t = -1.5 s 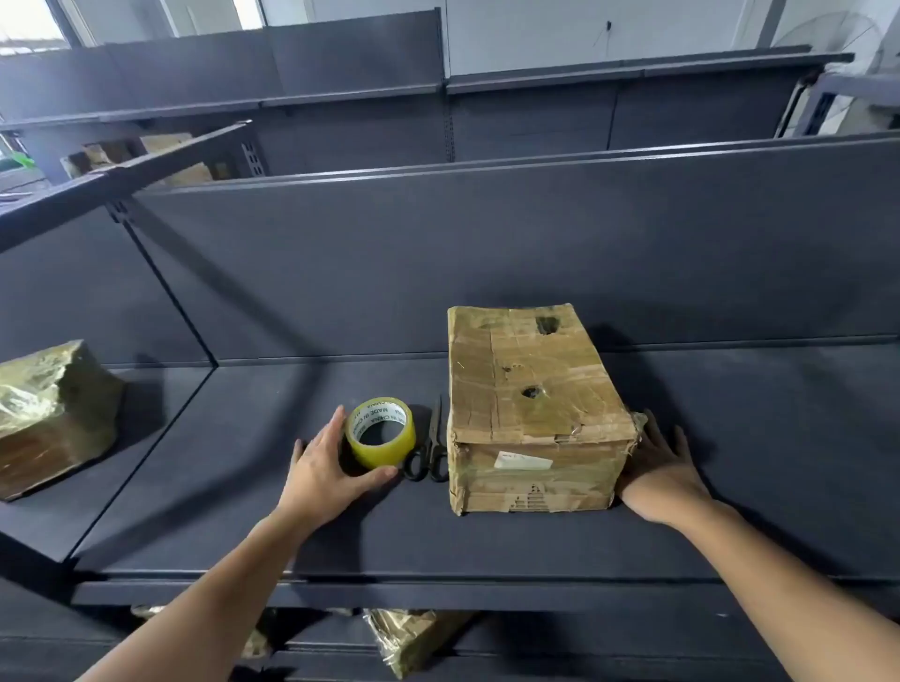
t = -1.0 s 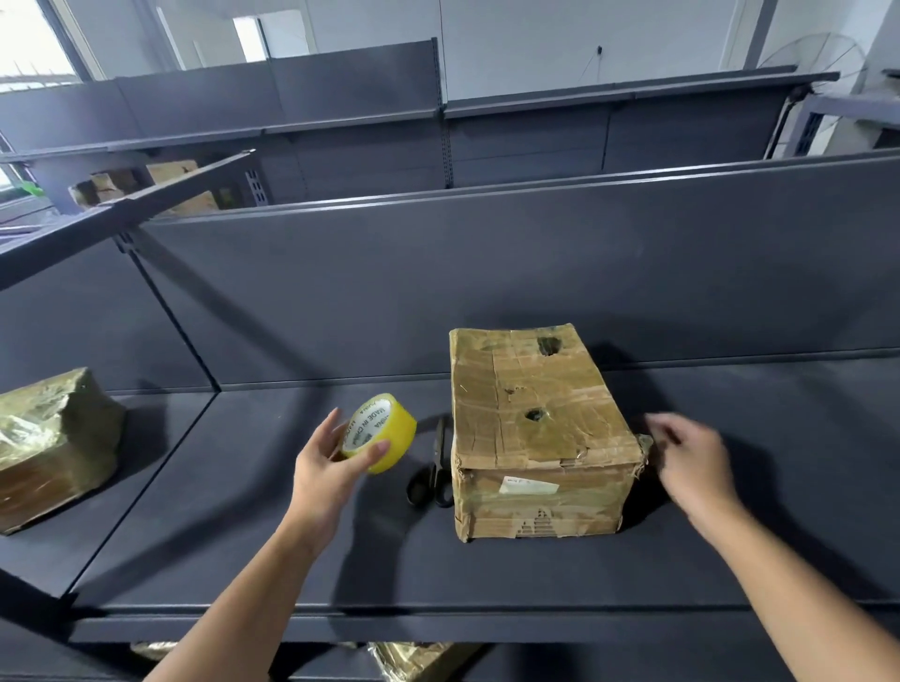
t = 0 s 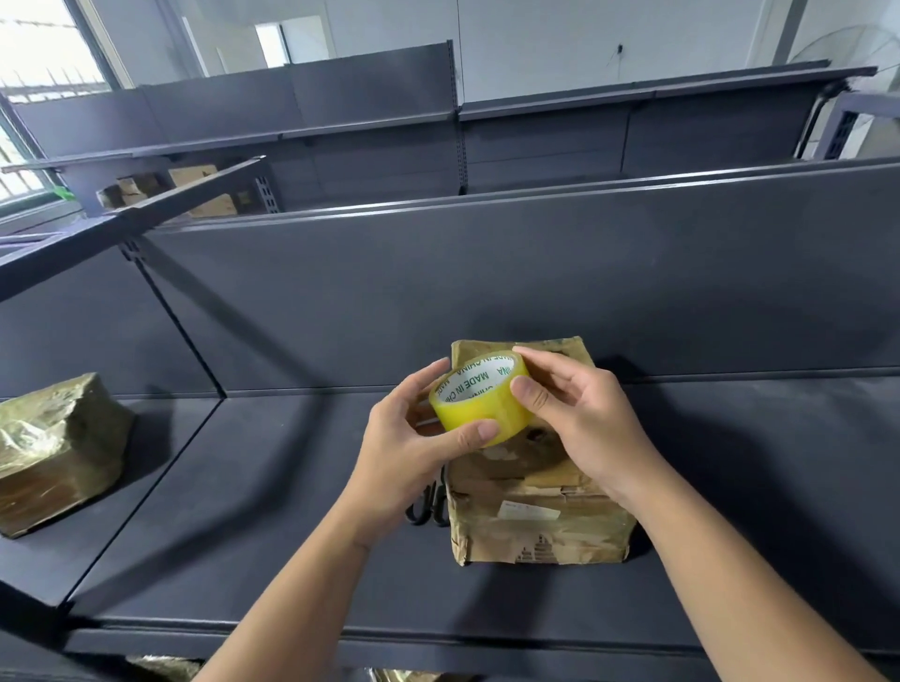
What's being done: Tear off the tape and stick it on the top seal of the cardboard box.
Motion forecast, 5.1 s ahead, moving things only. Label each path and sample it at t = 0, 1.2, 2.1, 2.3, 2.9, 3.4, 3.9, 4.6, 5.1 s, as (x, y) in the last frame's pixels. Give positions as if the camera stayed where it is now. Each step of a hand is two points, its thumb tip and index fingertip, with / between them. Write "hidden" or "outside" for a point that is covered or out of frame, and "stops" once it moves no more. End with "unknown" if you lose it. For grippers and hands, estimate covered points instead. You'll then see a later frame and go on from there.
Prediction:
yellow tape roll: (482, 399) (501, 387) (507, 398) (506, 399) (508, 402) (507, 398) (510, 404) (510, 394) (500, 384)
left hand: (495, 433)/(453, 364) (505, 403)/(476, 375) (505, 401)/(484, 378) (504, 400)/(485, 378) (504, 408)/(484, 384) (494, 411)/(483, 385) (498, 413)/(487, 384) (492, 408)/(480, 386) (485, 394)/(472, 376)
right hand: (511, 378)/(510, 345) (519, 385)/(544, 332) (529, 386)/(550, 346) (532, 387)/(551, 350) (533, 387)/(541, 361) (544, 384)/(553, 355) (556, 371)/(547, 359) (564, 365)/(550, 347) (547, 360)/(551, 338)

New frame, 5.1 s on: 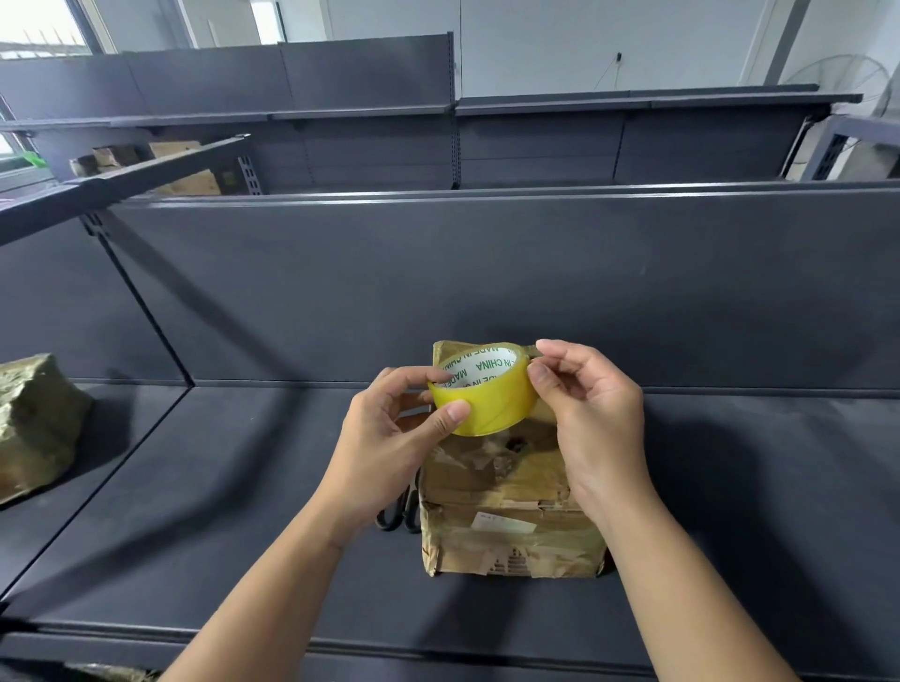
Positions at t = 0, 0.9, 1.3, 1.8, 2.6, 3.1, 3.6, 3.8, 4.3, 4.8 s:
yellow tape roll: (482, 389) (484, 389) (466, 390) (461, 385) (457, 375) (462, 375) (463, 370) (460, 354) (479, 346) (478, 354)
left hand: (466, 400)/(453, 380) (470, 398)/(456, 380) (494, 389)/(450, 391) (493, 373)/(438, 388) (487, 371)/(436, 374) (497, 365)/(444, 368) (499, 365)/(447, 360) (462, 303)/(437, 327) (476, 360)/(469, 338) (449, 353)/(465, 320)
right hand: (532, 367)/(538, 344) (538, 351)/(525, 332) (524, 358)/(505, 352) (539, 351)/(530, 329) (520, 344)/(517, 336) (513, 363)/(533, 317) (524, 359)/(517, 363) (500, 370)/(505, 363) (504, 376)/(509, 376) (501, 402)/(502, 398)

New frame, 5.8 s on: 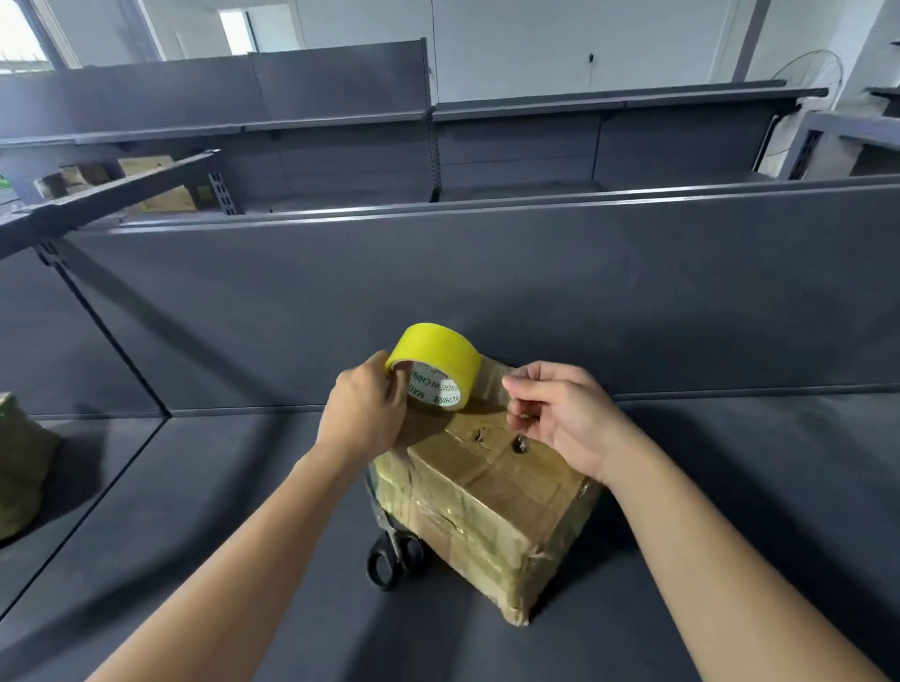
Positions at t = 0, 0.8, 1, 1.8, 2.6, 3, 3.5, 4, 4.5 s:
yellow tape roll: (433, 367) (400, 354) (415, 326) (393, 334) (439, 367) (462, 361) (462, 376) stops
worn cardboard box with holes: (485, 489) (465, 462) stops
left hand: (398, 360)/(384, 388) (359, 361)/(345, 362) (377, 336)/(374, 309) (355, 332)/(374, 262) (428, 359)/(430, 326) (452, 352)/(458, 315) (447, 362)/(457, 336) (443, 367)/(465, 334) (450, 364)/(477, 344)
right hand: (500, 386)/(511, 385) (467, 355)/(482, 355) (486, 339)/(498, 340) (540, 356)/(547, 361) (583, 406)/(596, 412) (596, 397)/(605, 403) (568, 443)/(569, 439) (567, 438)/(575, 433) (438, 462)/(512, 375)

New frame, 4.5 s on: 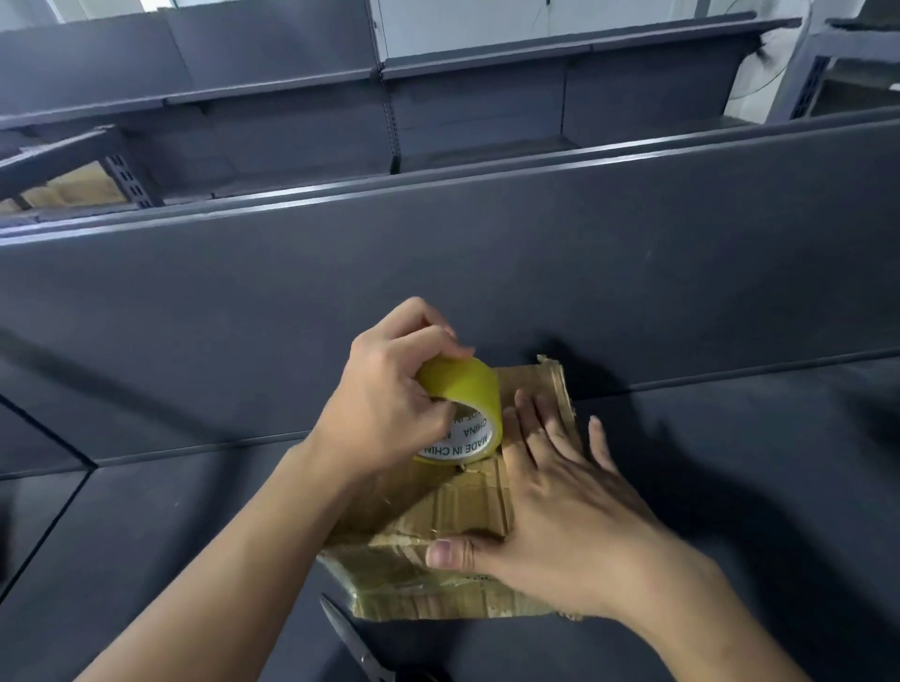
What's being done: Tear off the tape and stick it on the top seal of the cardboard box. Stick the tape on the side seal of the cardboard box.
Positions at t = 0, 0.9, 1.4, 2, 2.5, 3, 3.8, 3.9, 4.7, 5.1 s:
yellow tape roll: (453, 411) (277, 471) (225, 504) (276, 537) (283, 541) (283, 540) (324, 360) (362, 334) (499, 325) (506, 329)
worn cardboard box with holes: (457, 495) (457, 495) (457, 495) (433, 514) (463, 513) (462, 512) (432, 462) (448, 452) (479, 463) (488, 464)
left hand: (433, 394)/(466, 362) (231, 440)/(339, 419) (164, 493)/(297, 446) (313, 547)/(313, 482) (316, 554)/(321, 494) (278, 569)/(287, 471) (292, 359)/(269, 312) (329, 326)/(308, 271) (489, 311)/(489, 234) (492, 320)/(493, 250)
right hand: (430, 545)/(512, 393) (431, 611)/(481, 409) (433, 611)/(478, 412) (322, 543)/(457, 417) (271, 638)/(329, 446) (269, 624)/(307, 449) (370, 425)/(398, 316) (415, 410)/(442, 315) (479, 417)/(536, 312) (502, 417)/(535, 389)

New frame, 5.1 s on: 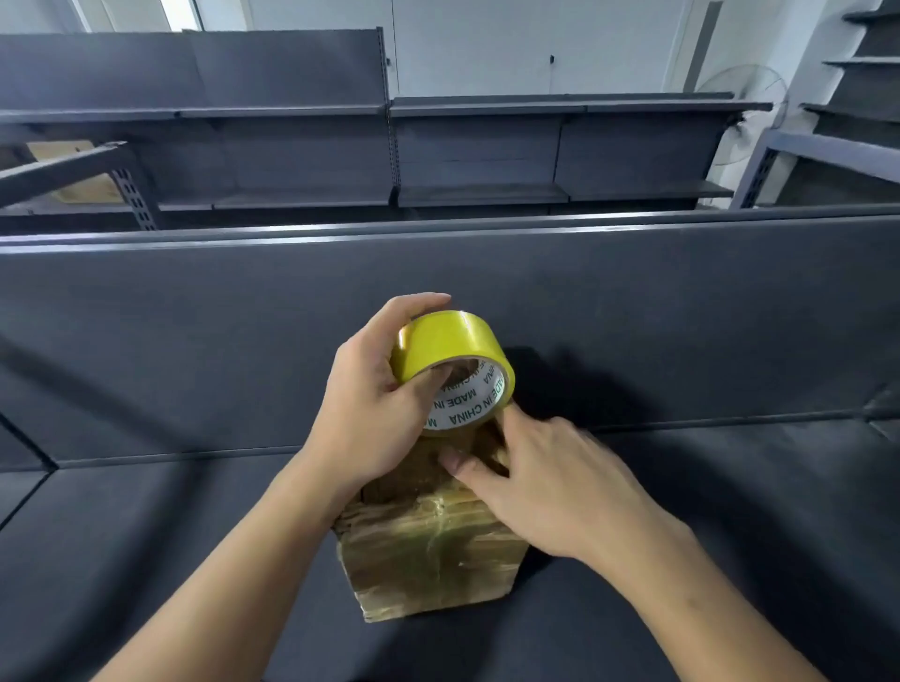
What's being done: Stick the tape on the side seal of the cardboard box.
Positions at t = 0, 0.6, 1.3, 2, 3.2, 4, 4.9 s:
yellow tape roll: (453, 371) (355, 367) (268, 444) (311, 448) (409, 393) (514, 424) (326, 440)
worn cardboard box with holes: (436, 492) (417, 476) (419, 471) (422, 469) (478, 464) (452, 505) (447, 507)
left hand: (441, 362)/(448, 302) (364, 353)/(387, 301) (269, 440)/(323, 404) (332, 459)/(345, 409) (393, 416)/(409, 402) (484, 433)/(463, 420) (333, 408)/(396, 403)
right hand: (442, 449)/(479, 426) (438, 447)/(485, 360) (438, 452)/(476, 362) (284, 519)/(407, 386) (439, 457)/(464, 348) (515, 486)/(530, 460) (521, 480)/(537, 416)

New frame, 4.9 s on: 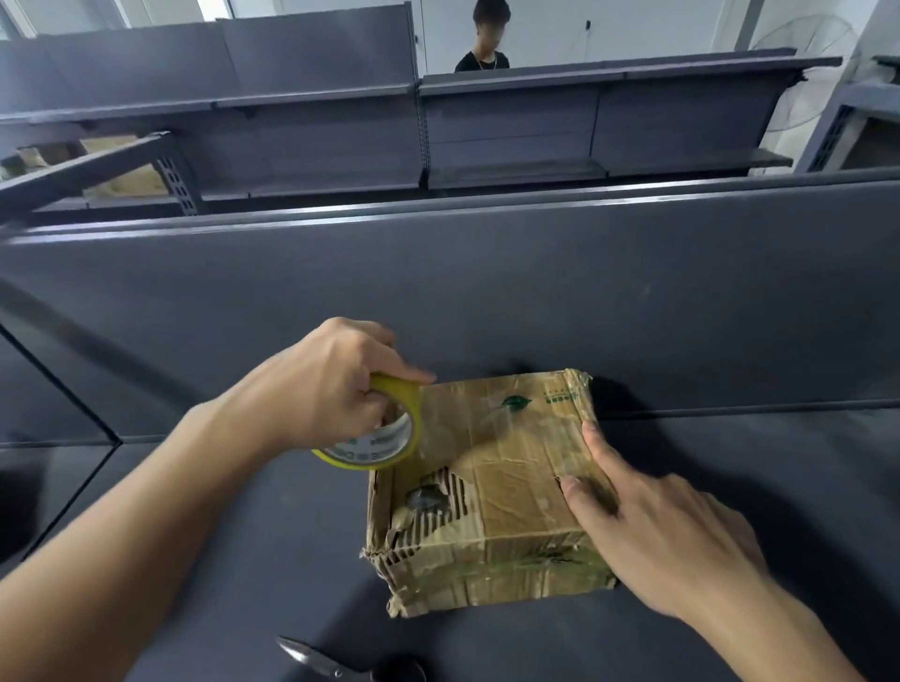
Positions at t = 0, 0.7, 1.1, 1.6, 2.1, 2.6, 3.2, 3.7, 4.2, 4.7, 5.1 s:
yellow tape roll: (368, 420) (330, 477) (336, 479) (335, 480) (337, 483) (338, 484) (385, 340) (513, 353) (502, 343) (392, 361) (470, 314)
worn cardboard box with holes: (489, 489) (481, 490) (477, 490) (490, 489) (491, 489) (496, 491) (444, 451) (486, 474) (481, 470) (479, 465) (485, 471)
left hand: (375, 388)/(437, 384) (360, 495)/(375, 438) (366, 529)/(374, 435) (371, 524)/(373, 435) (378, 512)/(369, 427) (386, 499)/(397, 488) (375, 349)/(387, 346) (512, 346)/(471, 365) (473, 334)/(510, 265) (389, 341)/(446, 299) (471, 286)/(498, 242)
right hand: (566, 465)/(582, 399) (555, 473)/(569, 406) (449, 494)/(531, 420) (310, 560)/(398, 426) (351, 539)/(368, 416) (361, 528)/(351, 466) (445, 438)/(455, 333) (483, 430)/(510, 370) (479, 437)/(527, 374) (483, 450)/(538, 338) (481, 452)/(533, 341)

